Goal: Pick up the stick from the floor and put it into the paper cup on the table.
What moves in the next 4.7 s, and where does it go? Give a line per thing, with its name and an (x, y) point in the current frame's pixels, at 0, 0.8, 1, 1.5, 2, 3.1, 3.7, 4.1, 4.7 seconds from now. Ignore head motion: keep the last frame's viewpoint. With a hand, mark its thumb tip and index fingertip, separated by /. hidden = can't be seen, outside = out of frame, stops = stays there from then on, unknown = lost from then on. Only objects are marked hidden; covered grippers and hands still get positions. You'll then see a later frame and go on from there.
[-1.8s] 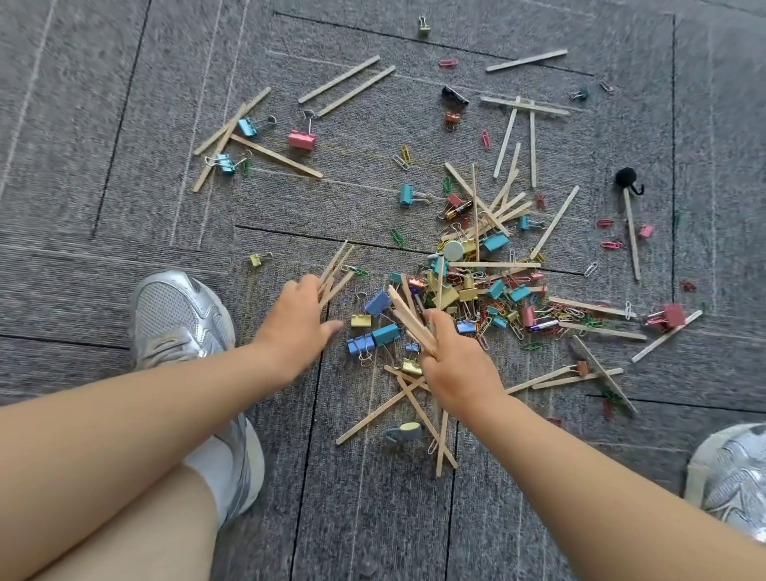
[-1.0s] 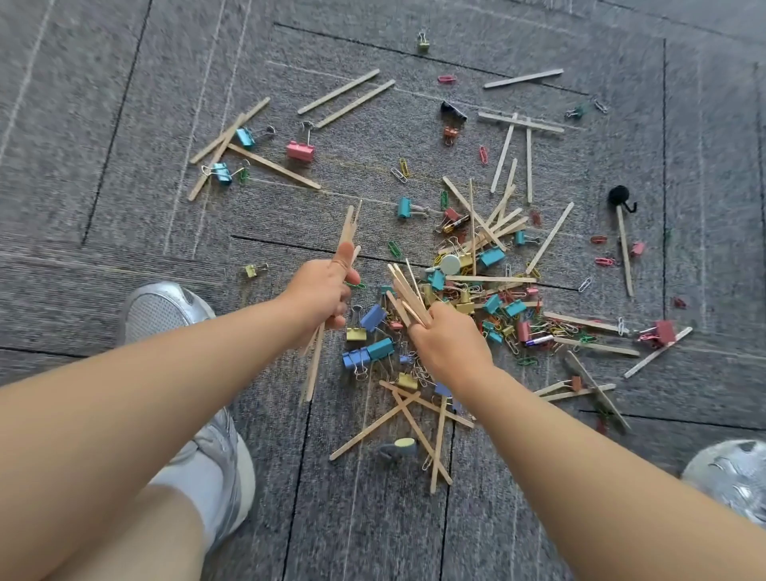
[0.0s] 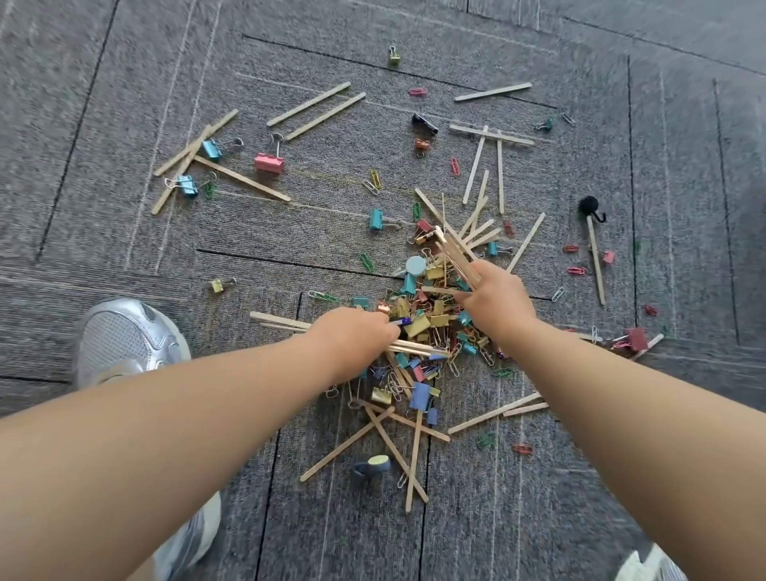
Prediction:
small bunch of wooden sticks: (347, 335) (337, 270) (338, 281) (341, 259) (315, 288) hidden hidden hidden hidden
thick bunch of wooden sticks: (467, 266) (483, 270) (496, 275) (480, 239) (468, 241) hidden hidden hidden hidden
left hand: (366, 339)/(381, 340) (359, 237)/(370, 259) (360, 235)/(373, 255) (367, 218)/(378, 239) (341, 249)/(350, 265) unknown
right hand: (460, 289)/(463, 283) (466, 254)/(457, 272) (474, 262)/(461, 273) (457, 215)/(477, 238) (443, 225)/(448, 235) unknown

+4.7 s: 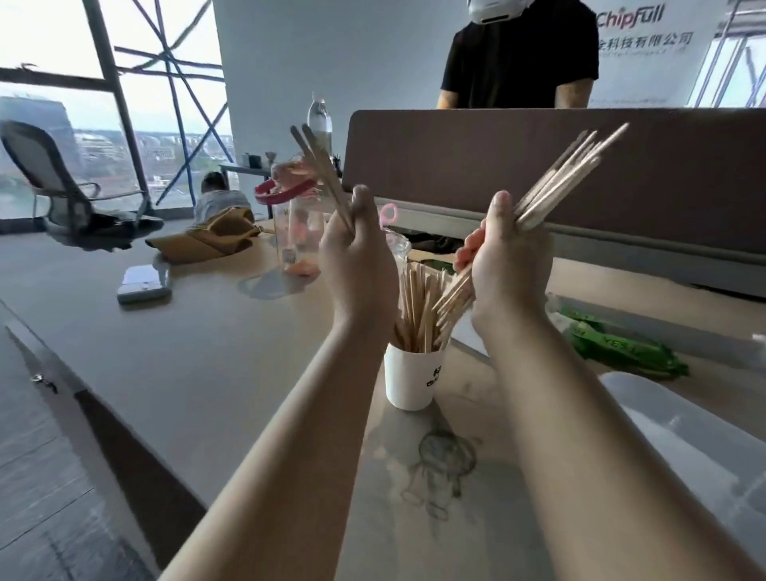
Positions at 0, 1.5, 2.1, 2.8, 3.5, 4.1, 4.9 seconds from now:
small bunch of wooden sticks: (353, 228) (417, 304) (418, 312) hidden hidden hidden hidden
thick bunch of wooden sticks: (515, 228) (446, 299) (438, 313) hidden hidden hidden hidden
left hand: (358, 190)/(373, 232) (391, 241)/(406, 220) (391, 235)/(416, 234) (322, 257)/(347, 244) unknown
right hand: (508, 190)/(477, 224) (454, 211)/(470, 184) (423, 247)/(411, 249) (460, 148)/(445, 141) outside outside outside

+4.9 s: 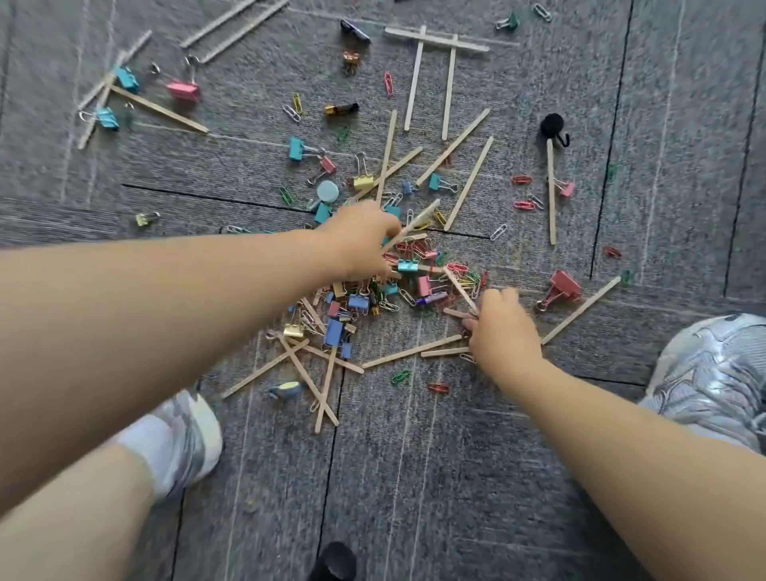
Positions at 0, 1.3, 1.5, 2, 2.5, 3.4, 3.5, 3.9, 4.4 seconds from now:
small bunch of wooden sticks: (401, 234) (305, 327) (296, 307) (290, 283) (290, 343) (252, 311) (260, 315) (261, 332) (266, 325)
thick bunch of wooden sticks: (469, 305) (446, 344) (447, 336) (470, 314) (397, 328) (312, 292) (312, 290) (344, 302) (345, 300)
left hand: (397, 267)/(398, 234) (299, 341)/(293, 331) (300, 317)/(284, 314) (297, 288)/(292, 304) (289, 375)/(265, 353) (259, 325)/(249, 341) (272, 340)/(246, 339) (248, 341)/(243, 334) (282, 343)/(261, 362)
right hand: (469, 318)/(484, 309) (430, 332)/(429, 337) (440, 317)/(431, 321) (477, 293)/(461, 308) (385, 303)/(399, 307) (301, 298)/(314, 302) (316, 299)/(318, 302) (336, 308)/(343, 318) (327, 295)/(345, 303)

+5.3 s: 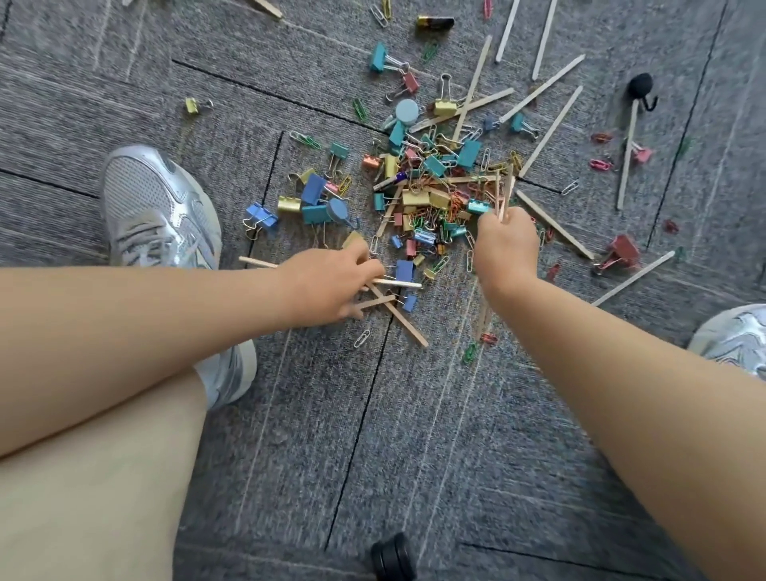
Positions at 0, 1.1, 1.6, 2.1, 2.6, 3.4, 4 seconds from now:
small bunch of wooden sticks: (335, 274) (406, 182) (380, 190) (388, 186) (369, 185) (399, 176) (406, 185)
thick bunch of wooden sticks: (497, 246) (554, 200) (483, 187) (512, 222) (491, 237) (489, 226) (577, 161)
left hand: (362, 310)/(369, 275) (416, 202)/(396, 206) (407, 210)/(370, 215) (383, 202)/(378, 204) (388, 204)/(359, 197) (409, 181)/(391, 184) (382, 195)/(384, 183)
right hand: (489, 221)/(489, 229) (547, 187)/(547, 205) (458, 217)/(481, 195) (470, 233)/(478, 225) (457, 247)/(457, 246) (456, 209)/(453, 213) (568, 130)/(547, 154)

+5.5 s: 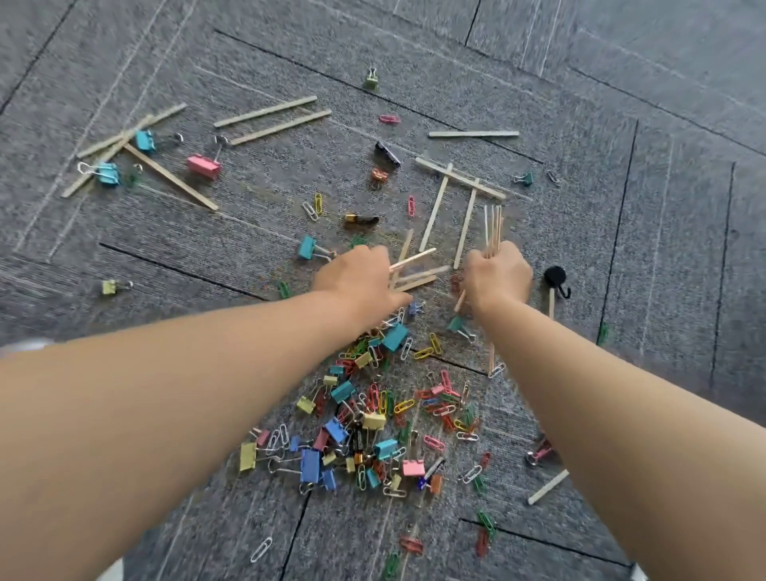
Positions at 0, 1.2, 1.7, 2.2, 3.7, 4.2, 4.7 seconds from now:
small bunch of wooden sticks: (393, 278) (405, 204) (389, 189) (423, 218) hidden hidden hidden
thick bunch of wooden sticks: (493, 270) (515, 167) (481, 150) (460, 187) hidden hidden hidden
left hand: (411, 292)/(382, 278) (404, 215)/(399, 228) (411, 187)/(412, 204) (443, 230)/(415, 237) unknown
right hand: (481, 252)/(482, 262) (506, 170)/(505, 174) (485, 158)/(488, 167) (450, 199)/(466, 200) unknown

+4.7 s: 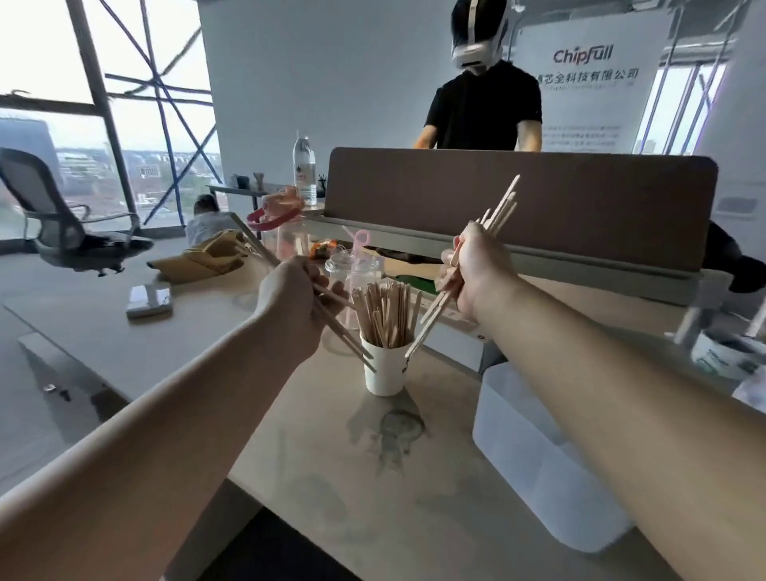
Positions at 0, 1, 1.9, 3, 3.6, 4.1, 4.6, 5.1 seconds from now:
small bunch of wooden sticks: (305, 294) (355, 246) (384, 316) hidden hidden hidden hidden hidden
thick bunch of wooden sticks: (467, 264) (411, 263) (401, 308) hidden hidden hidden hidden hidden
single wooden stick: hidden hidden (435, 362) (428, 348) (466, 244) (443, 254) hidden hidden
left hand: (310, 274)/(315, 275) (359, 231)/(373, 236) (363, 251)/(362, 236) (368, 257)/(378, 279) (373, 263)/(395, 280) (377, 273)/(396, 273) (389, 265)/(403, 275) (386, 335)/(403, 325)
right hand: (462, 236)/(456, 249) (401, 254)/(392, 263) (385, 261)/(382, 264) (421, 317)/(417, 323) (468, 226)/(460, 220) (441, 241)/(456, 208) (428, 252)/(418, 263) (477, 465)/(494, 467)

